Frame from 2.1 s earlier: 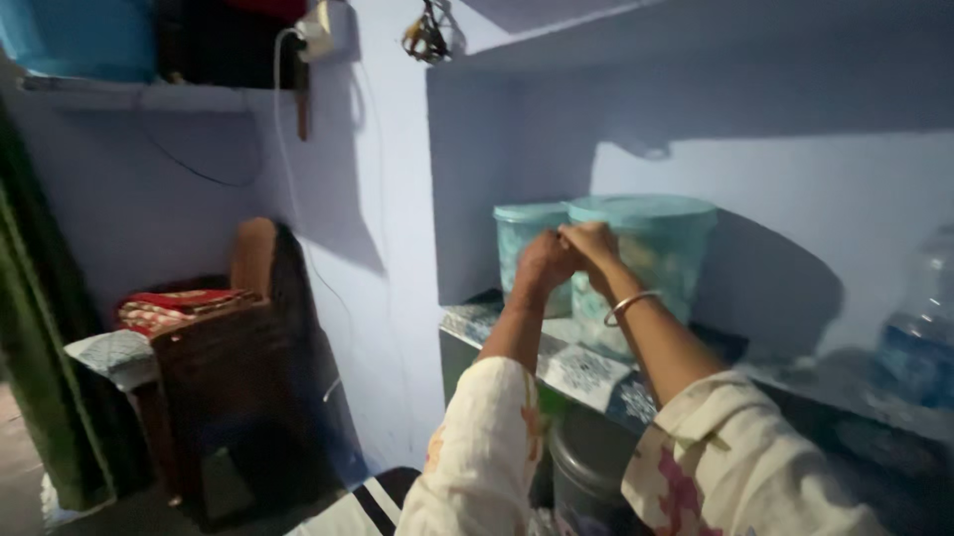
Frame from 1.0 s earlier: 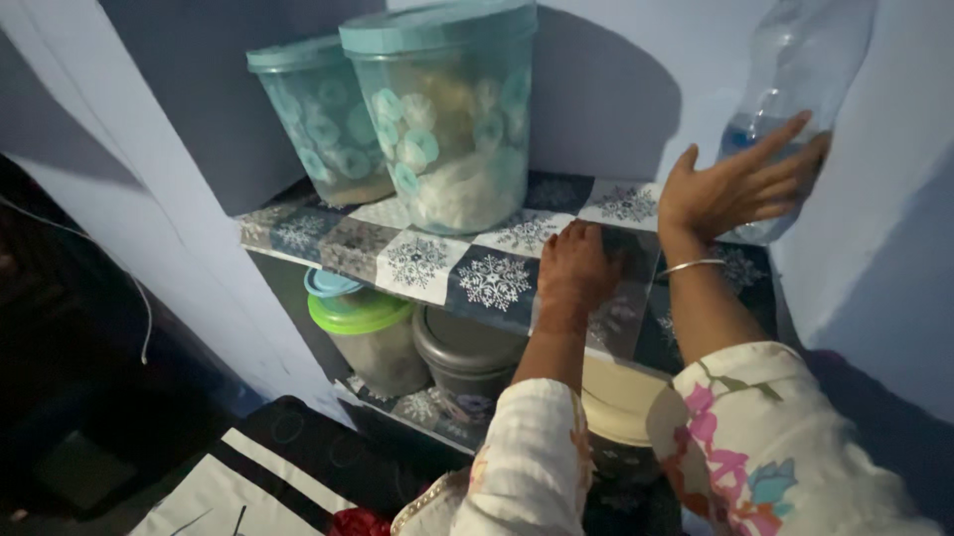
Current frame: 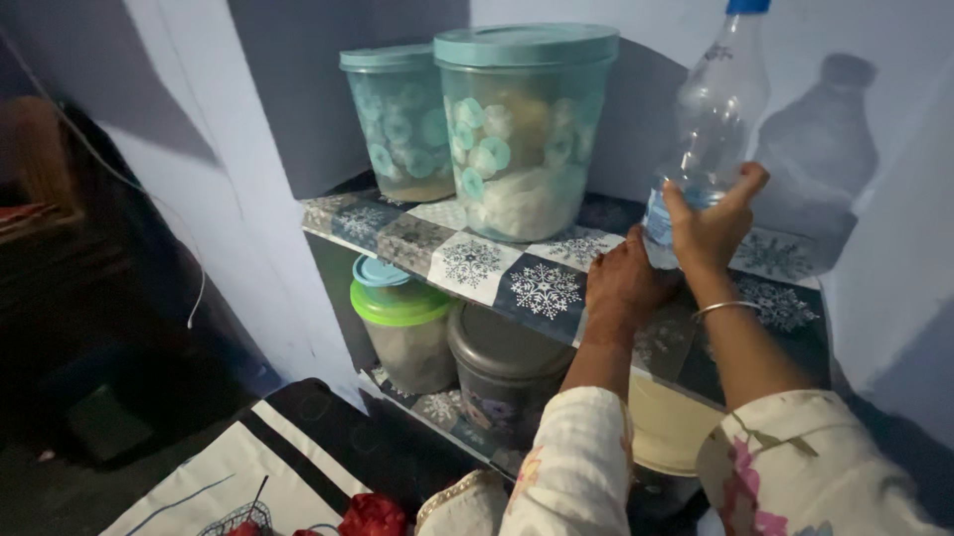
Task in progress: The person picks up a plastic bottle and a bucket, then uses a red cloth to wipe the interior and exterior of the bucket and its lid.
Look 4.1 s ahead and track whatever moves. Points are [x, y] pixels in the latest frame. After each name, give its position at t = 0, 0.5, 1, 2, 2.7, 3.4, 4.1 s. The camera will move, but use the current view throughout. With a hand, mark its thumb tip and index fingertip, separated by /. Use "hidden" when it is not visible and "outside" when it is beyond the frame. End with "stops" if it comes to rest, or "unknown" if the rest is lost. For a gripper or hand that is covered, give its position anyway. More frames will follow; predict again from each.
clear plastic bottle with blue cap: [711, 134] [658, 132] [390, 42] [311, 85] [297, 88] [308, 102] [319, 102]
left hand: [682, 277]/[633, 226] [637, 272]/[603, 206] [455, 131]/[377, 105] [362, 166]/[305, 129] [328, 168]/[289, 155] [335, 200]/[322, 184] [349, 212]/[350, 215]
right hand: [663, 185]/[737, 162] [618, 202]/[698, 177] [402, 145]/[468, 100] [323, 152]/[368, 119] [324, 172]/[342, 133] [338, 190]/[318, 172] [363, 194]/[345, 176]

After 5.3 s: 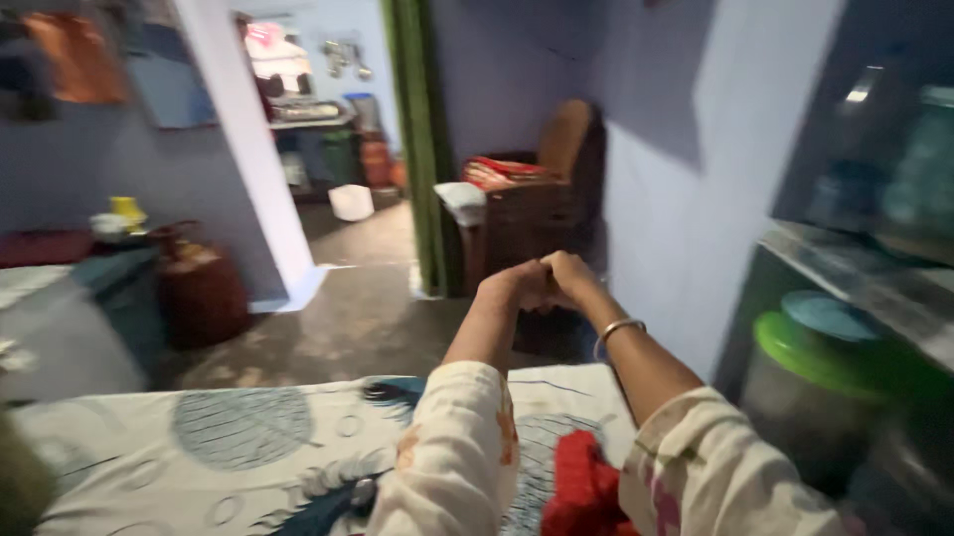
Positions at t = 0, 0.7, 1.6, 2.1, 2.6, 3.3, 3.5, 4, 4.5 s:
teal plastic bucket with lid: hidden outside outside outside outside [363, 421] [454, 419] [482, 399] [481, 382]
left hand: [542, 284]/[548, 273] [307, 362]/[299, 348] outside outside outside [311, 298]/[279, 338] [384, 323]/[375, 361] [444, 334]/[420, 335] [447, 326]/[438, 318]
right hand: [541, 288]/[538, 276] [314, 363]/[312, 361] outside outside outside/[254, 529] [360, 300]/[407, 317] [421, 318]/[467, 315] [466, 320]/[488, 321] [474, 310]/[482, 311]

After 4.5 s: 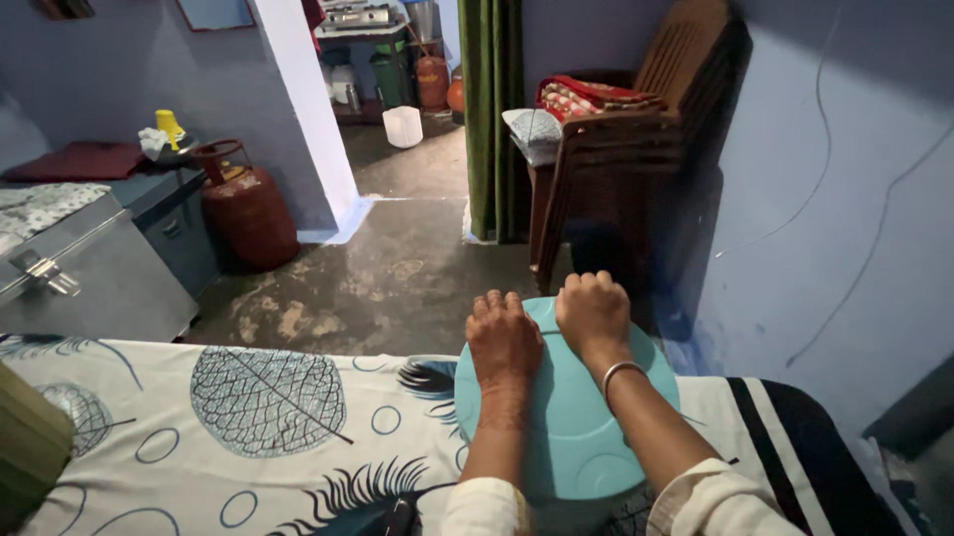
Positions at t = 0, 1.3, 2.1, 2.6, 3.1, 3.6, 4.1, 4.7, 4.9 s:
teal plastic bucket with lid: [566, 402] [551, 408] [551, 408] [557, 411] [557, 401] [538, 422] [555, 408] [540, 421] [560, 403]
red cloth: outside outside outside [762, 465] [626, 386] [598, 373] [625, 442] [636, 399] [657, 363]
left hand: [522, 314]/[510, 301] [751, 496]/[748, 480] [718, 512]/[705, 511] [535, 341]/[540, 326] [499, 341]/[457, 336] [452, 353]/[441, 352] [444, 357]/[453, 374] [451, 355]/[467, 354] [471, 352]/[489, 366]
right hand: [561, 291]/[572, 293] [740, 512]/[735, 494] [731, 524]/[736, 511] [730, 258]/[731, 282] [553, 371]/[576, 311] [488, 360]/[483, 306] [512, 480]/[526, 433] [499, 353]/[506, 309] [574, 300]/[599, 276]

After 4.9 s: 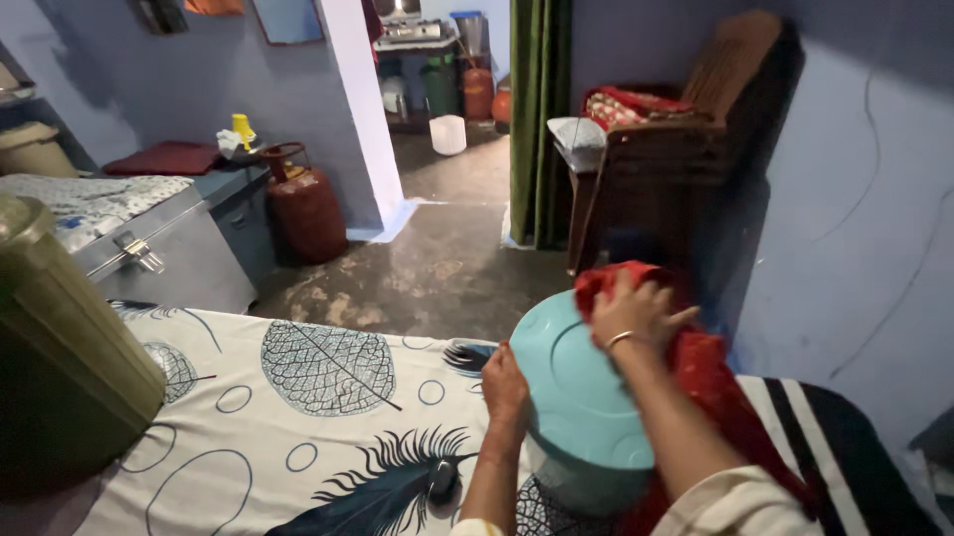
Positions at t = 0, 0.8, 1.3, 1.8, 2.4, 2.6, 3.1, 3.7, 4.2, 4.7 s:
teal plastic bucket with lid: [584, 399] [571, 411] [593, 401] [588, 396] [590, 395] [595, 390] [609, 404] [638, 395] [627, 395] [584, 387]
red cloth: [678, 350] [623, 384] [685, 427] [652, 366] [660, 369] [670, 360] [683, 420] [720, 388] [706, 434] [661, 395]
left hand: [504, 344]/[519, 359] [466, 339]/[495, 348] [523, 341]/[508, 338] [506, 346]/[500, 344] [500, 352]/[497, 348] [509, 343]/[504, 336] [522, 330]/[535, 315] [598, 317]/[586, 299] [558, 323]/[556, 311] [510, 333]/[517, 322]
right hand: [602, 297]/[625, 277] [518, 405]/[502, 363] [646, 420]/[651, 372] [612, 330]/[633, 292] [630, 306]/[657, 307] [641, 318]/[666, 295] [560, 402]/[540, 349] [690, 342]/[719, 319] [613, 414]/[627, 367] [612, 326]/[637, 286]

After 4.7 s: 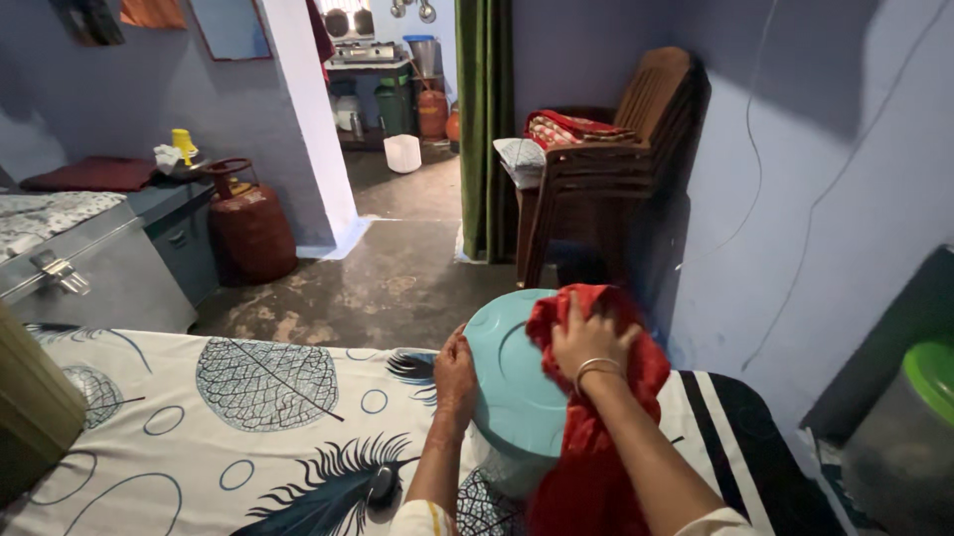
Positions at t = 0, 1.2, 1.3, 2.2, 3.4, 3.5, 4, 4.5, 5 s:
teal plastic bucket with lid: [534, 387] [529, 413] [509, 413] [509, 426] [518, 419] [519, 415] [522, 418] [507, 435] [513, 423]
red cloth: [596, 387] [626, 459] [604, 449] [581, 446] [536, 417] [532, 425] [529, 441] [549, 458] [554, 446]
left hand: [462, 336]/[469, 325] [596, 348]/[567, 335] [576, 354]/[550, 329] [453, 365]/[430, 352] [441, 348]/[441, 338] [438, 339]/[440, 339] [449, 351]/[443, 337] [443, 392]/[436, 366] [444, 357]/[439, 343]
right hand: [555, 326]/[577, 289] [611, 332]/[635, 314] [594, 330]/[611, 312] [553, 365]/[573, 344] [460, 351]/[476, 341] [459, 371]/[474, 349] [482, 395]/[500, 358] [510, 355]/[527, 357] [534, 444]/[557, 394]

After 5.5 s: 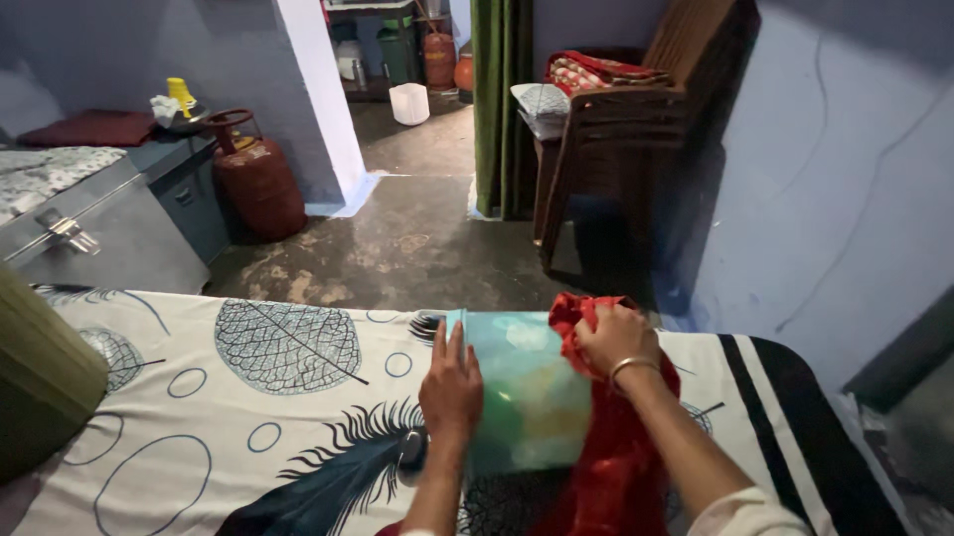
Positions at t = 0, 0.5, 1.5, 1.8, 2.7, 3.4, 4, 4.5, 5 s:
teal plastic bucket with lid: [540, 390] [540, 390] [540, 380] [551, 402] [585, 411] [573, 394] [572, 390] [578, 388] [568, 403]
red cloth: [619, 409] [614, 416] [612, 422] [624, 440] [605, 430] [580, 430] [572, 403] [590, 434] [587, 420]
left hand: [470, 351]/[457, 323] [469, 342]/[460, 320] [465, 379]/[434, 378] [477, 376]/[454, 385] [476, 368]/[468, 347] [453, 336]/[455, 318] [463, 329]/[463, 328] [491, 323]/[466, 321] [491, 359]/[465, 346]
right hand: [584, 321]/[598, 319] [587, 314]/[602, 319] [576, 342]/[599, 318] [589, 346]/[610, 330] [497, 347]/[514, 335] [497, 369]/[494, 332] [495, 328]/[512, 323] [524, 390]/[530, 345] [548, 319]/[558, 324]

